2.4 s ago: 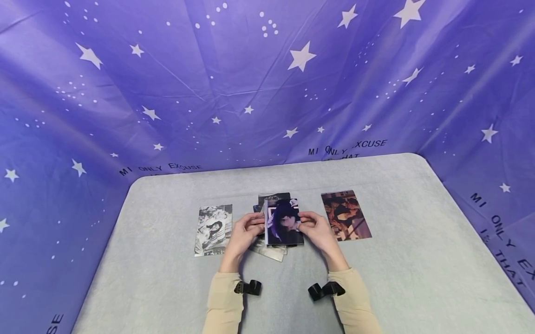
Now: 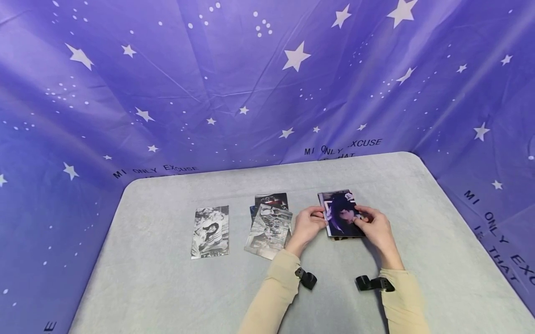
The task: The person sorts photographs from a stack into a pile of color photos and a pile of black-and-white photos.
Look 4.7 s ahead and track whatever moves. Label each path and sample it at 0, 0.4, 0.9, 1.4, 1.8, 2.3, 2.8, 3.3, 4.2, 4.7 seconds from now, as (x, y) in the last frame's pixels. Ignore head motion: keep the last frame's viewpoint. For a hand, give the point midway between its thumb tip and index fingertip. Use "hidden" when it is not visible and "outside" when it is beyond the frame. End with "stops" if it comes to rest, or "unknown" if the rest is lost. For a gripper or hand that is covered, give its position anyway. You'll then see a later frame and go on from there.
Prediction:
left hand: (331, 218) (332, 219) (330, 219) (318, 221) (299, 222) (284, 226) (265, 226) (250, 227) (255, 228) (260, 226)
right hand: (361, 214) (361, 213) (361, 213) (354, 212) (346, 213) (318, 220) (298, 228) (288, 234) (293, 231) (291, 229)

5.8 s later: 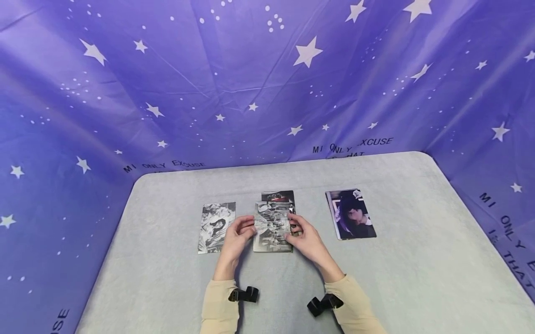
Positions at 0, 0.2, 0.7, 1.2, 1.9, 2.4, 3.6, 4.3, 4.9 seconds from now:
light black-and-white group photo: (273, 227) (273, 228) (268, 226) (252, 223) (229, 222) (217, 226) stops
left hand: (258, 225) (259, 226) (253, 225) (238, 223) (214, 222) (204, 226) (203, 227) (208, 221) (224, 224)
right hand: (290, 227) (289, 227) (283, 226) (270, 221) (248, 216) (235, 220) (233, 224) (244, 222) (265, 225)

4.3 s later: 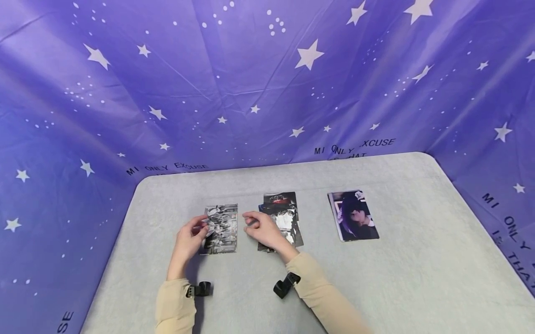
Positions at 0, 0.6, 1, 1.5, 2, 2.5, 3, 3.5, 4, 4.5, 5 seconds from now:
dark black-and-white photo: (278, 227) (278, 227) (278, 227) (278, 229) (278, 230) (278, 230) (275, 229) (263, 223) (253, 223) (238, 224) (225, 232)
left hand: (210, 223) (226, 225) (243, 228) (262, 232) (265, 230) (265, 232) (260, 230) (249, 227) (238, 226) (223, 229) (211, 236)
right hand: (246, 224) (268, 227) (281, 228) (295, 230) (297, 231) (296, 230) (292, 225) (281, 220) (269, 220) (253, 222) (240, 228)

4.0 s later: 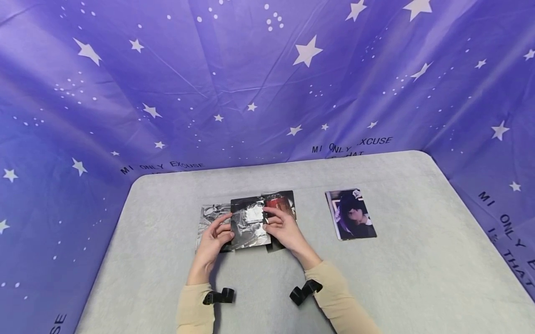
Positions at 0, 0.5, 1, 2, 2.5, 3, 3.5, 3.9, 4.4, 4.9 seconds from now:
dark black-and-white photo: (250, 223) (235, 224) (222, 231) (215, 230) stops
left hand: (236, 226) (219, 228) (208, 236) (201, 233) (202, 231) (200, 230) (208, 228) (220, 228) (237, 231) (252, 230)
right hand: (267, 219) (250, 221) (237, 228) (231, 230) (231, 229) (234, 229) (250, 221) (264, 216) (281, 216) (294, 216)

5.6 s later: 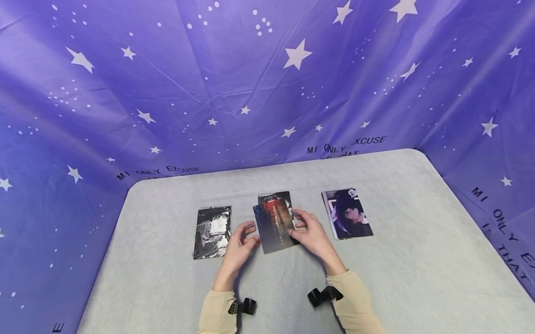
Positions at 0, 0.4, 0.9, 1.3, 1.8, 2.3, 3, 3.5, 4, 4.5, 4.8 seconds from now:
red and blue color photo: (276, 225) (276, 227) (275, 228) (283, 227) (293, 224) (301, 220) (324, 214) (340, 214) (346, 212) stops
left hand: (259, 232) (258, 232) (262, 234) (269, 233) (279, 228) (287, 223) (311, 218) (329, 217) (338, 215) stops
right hand: (295, 223) (294, 223) (296, 224) (301, 224) (310, 219) (318, 215) (340, 210) (357, 209) (361, 206) stops

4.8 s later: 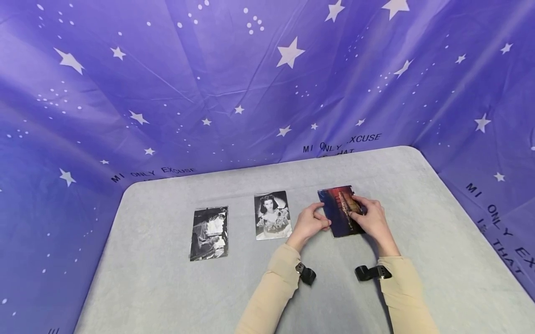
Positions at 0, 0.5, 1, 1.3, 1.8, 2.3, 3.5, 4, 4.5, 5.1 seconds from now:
black-and-white woman portrait photo: (273, 215) (273, 215) (273, 215) (273, 215) (273, 215) (273, 215) (273, 218) (266, 217) (257, 221) (243, 224)
left hand: (333, 214) (331, 215) (318, 217) (306, 216) (289, 216) (263, 217) (254, 219) (251, 221) (241, 224) (227, 227)
right hand: (358, 205) (360, 203) (347, 203) (338, 206) (320, 213) (305, 216) (293, 214) (285, 215) (274, 218) (260, 218)

